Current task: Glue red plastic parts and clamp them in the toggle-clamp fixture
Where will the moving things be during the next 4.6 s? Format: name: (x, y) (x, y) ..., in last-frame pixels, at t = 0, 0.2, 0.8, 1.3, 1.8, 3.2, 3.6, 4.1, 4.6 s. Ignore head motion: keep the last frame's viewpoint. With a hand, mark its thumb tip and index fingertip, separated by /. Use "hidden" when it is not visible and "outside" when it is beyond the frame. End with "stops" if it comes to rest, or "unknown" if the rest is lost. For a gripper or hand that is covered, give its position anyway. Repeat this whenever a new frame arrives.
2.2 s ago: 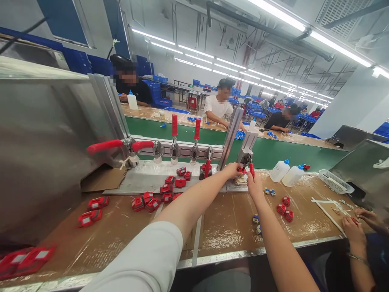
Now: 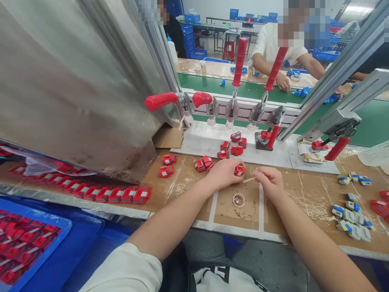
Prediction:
red plastic toy car part: (239, 170) (240, 171) (240, 171) (240, 170) (241, 172) (241, 174) (239, 168) (240, 160) (240, 164)
thin glue stick: (249, 179) (249, 167) (246, 170) (247, 169) (240, 197) (249, 172) (244, 196) (240, 198) (240, 198)
left hand: (241, 177)/(243, 171) (241, 178)/(243, 172) (241, 178)/(242, 172) (242, 177)/(242, 171) (240, 176)/(245, 171) (239, 178)/(243, 172) (242, 172)/(244, 165) (247, 166)/(243, 154) (248, 170)/(243, 158)
right hand: (253, 173)/(264, 185) (255, 164)/(261, 177) (252, 166)/(260, 179) (253, 167)/(260, 179) (240, 199)/(254, 201) (254, 169)/(266, 180) (245, 188)/(263, 196) (306, 191)/(308, 194) (307, 190)/(304, 184)

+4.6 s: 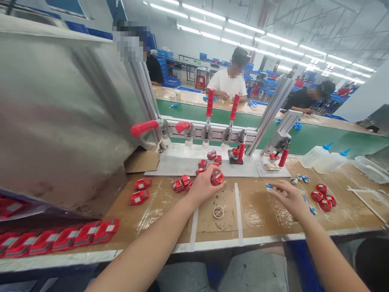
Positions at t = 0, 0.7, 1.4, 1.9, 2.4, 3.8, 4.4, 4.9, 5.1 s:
red-handled toggle clamp lever: (241, 152) (241, 152) (241, 152) (241, 152) (241, 154) (258, 142) (252, 148) (245, 153) (243, 153)
red plastic toy car part: (217, 178) (214, 176) (225, 169) (235, 169) (239, 170) (236, 152) stops
blue and white plastic insert: (269, 187) (221, 172) (227, 167) hidden hidden hidden hidden hidden hidden
left hand: (224, 182)/(220, 172) (218, 179)/(215, 170) (220, 172)/(219, 169) (230, 176)/(235, 162) (238, 178)/(237, 168) (237, 156)/(235, 151) stops
right hand: (270, 191)/(268, 187) (221, 175)/(221, 171) (227, 173)/(225, 169) (237, 165)/(230, 166) (240, 161)/(230, 164) (261, 142)/(254, 137) (256, 151)/(250, 149) (244, 163)/(240, 162) (240, 164)/(236, 164)

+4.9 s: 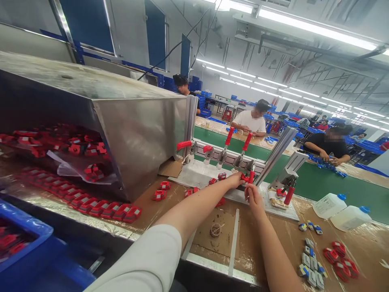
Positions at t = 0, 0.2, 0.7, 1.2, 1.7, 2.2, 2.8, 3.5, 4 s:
red-handled toggle clamp lever: (289, 195) (289, 195) (289, 195) (305, 161) (307, 165) stops
red plastic toy car part: (281, 193) (281, 193) (281, 193) (281, 193) (284, 209) (301, 198) (289, 183) stops
red plastic toy car part: hidden hidden hidden hidden hidden (221, 202) (225, 194) (225, 205) (222, 200)
thin glue stick: (217, 229) (217, 229) (217, 229) (217, 229) (217, 229) (217, 229) (218, 230) (220, 230) (231, 207)
left hand: (244, 183)/(244, 177) (243, 183)/(243, 178) (227, 193)/(230, 191) (225, 202)/(229, 201) (221, 197)/(225, 196) (223, 211)/(221, 202) (227, 196)/(230, 191) (226, 210)/(230, 205) (226, 191)/(227, 203)
right hand: (248, 189)/(245, 189) (244, 190)/(242, 190) (292, 194)/(289, 196) (309, 168)/(309, 167) (278, 206)/(282, 206) (302, 193)/(309, 198) (219, 230)/(230, 232) (220, 232)/(231, 236) (237, 203)/(242, 216)

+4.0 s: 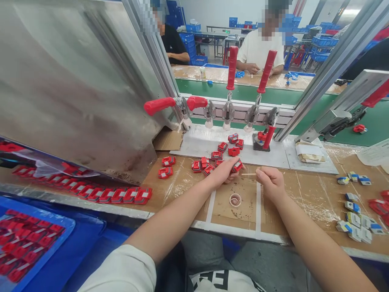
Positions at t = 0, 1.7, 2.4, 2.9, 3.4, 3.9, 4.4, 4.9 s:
thin glue stick: (249, 174) (242, 192) (247, 175) (244, 170) (245, 168) (245, 170) (239, 196) (245, 183)
left hand: (240, 156)/(244, 169) (240, 161)/(237, 173) (239, 162)/(238, 169) (239, 164)/(240, 171) (238, 163)/(238, 170) (239, 162)/(236, 171) (241, 164)/(240, 170) (241, 165)/(240, 171)
right hand: (257, 171)/(265, 184) (246, 188)/(262, 193) (253, 173)/(264, 186) (250, 170)/(259, 182) (251, 170)/(259, 181) (251, 171)/(263, 183) (241, 197)/(257, 199) (249, 180)/(263, 190)

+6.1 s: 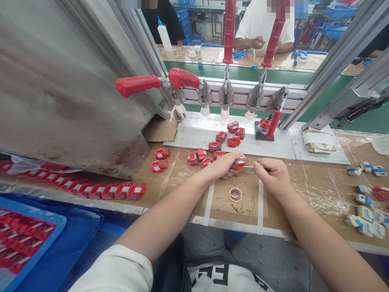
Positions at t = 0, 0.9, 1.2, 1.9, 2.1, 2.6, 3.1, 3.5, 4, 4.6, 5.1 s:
red-handled toggle clamp lever: outside outside outside outside outside outside outside outside outside outside (388, 128)
red plastic toy car part: (238, 163) (237, 159) (234, 157) (235, 148) (241, 149) (241, 156) (248, 155) (325, 148) (324, 132) (324, 131) (326, 129)
thin glue stick: (248, 166) (238, 193) stops
blue and white plastic insert: (353, 221) (353, 219) (354, 219) (253, 151) (255, 152) (254, 157) hidden hidden hidden hidden hidden
left hand: (242, 157)/(241, 163) (242, 155)/(239, 160) (242, 151)/(238, 157) (237, 146)/(244, 141) (239, 149)/(245, 139) (242, 160)/(243, 149) (246, 157)/(255, 149) (325, 160)/(327, 148) (327, 141)/(323, 131) stops
right hand: (254, 163)/(269, 176) (333, 200)/(339, 200) (342, 215)/(351, 214) (249, 158)/(249, 143) (251, 161)/(253, 148) (250, 158)/(249, 155) (251, 158)/(245, 156) (327, 144)/(306, 158) outside outside outside/(373, 129)

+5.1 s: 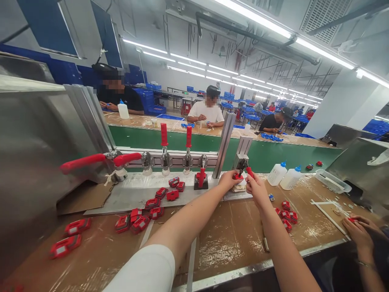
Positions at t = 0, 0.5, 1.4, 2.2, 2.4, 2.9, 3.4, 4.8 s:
red-handled toggle clamp lever: (250, 174) (248, 175) (244, 181) (244, 181) (244, 181) (244, 181) hidden hidden
red plastic toy car part: (199, 176) (199, 176) (197, 179) hidden hidden hidden (203, 153) hidden
red plastic toy car part: hidden hidden hidden hidden hidden hidden (180, 194) outside
left hand: (241, 182)/(239, 176) (241, 182)/(239, 176) (198, 190)/(198, 183) (188, 137)/(196, 134) (195, 130)/(204, 126) (184, 203)/(184, 191) (183, 202)/(184, 197) outside
right hand: (247, 174)/(247, 175) (244, 179)/(243, 181) (217, 186)/(214, 184) (199, 192)/(195, 190) (186, 203)/(184, 206) (170, 247)/(186, 243) (166, 255)/(178, 256) (168, 251)/(178, 255)

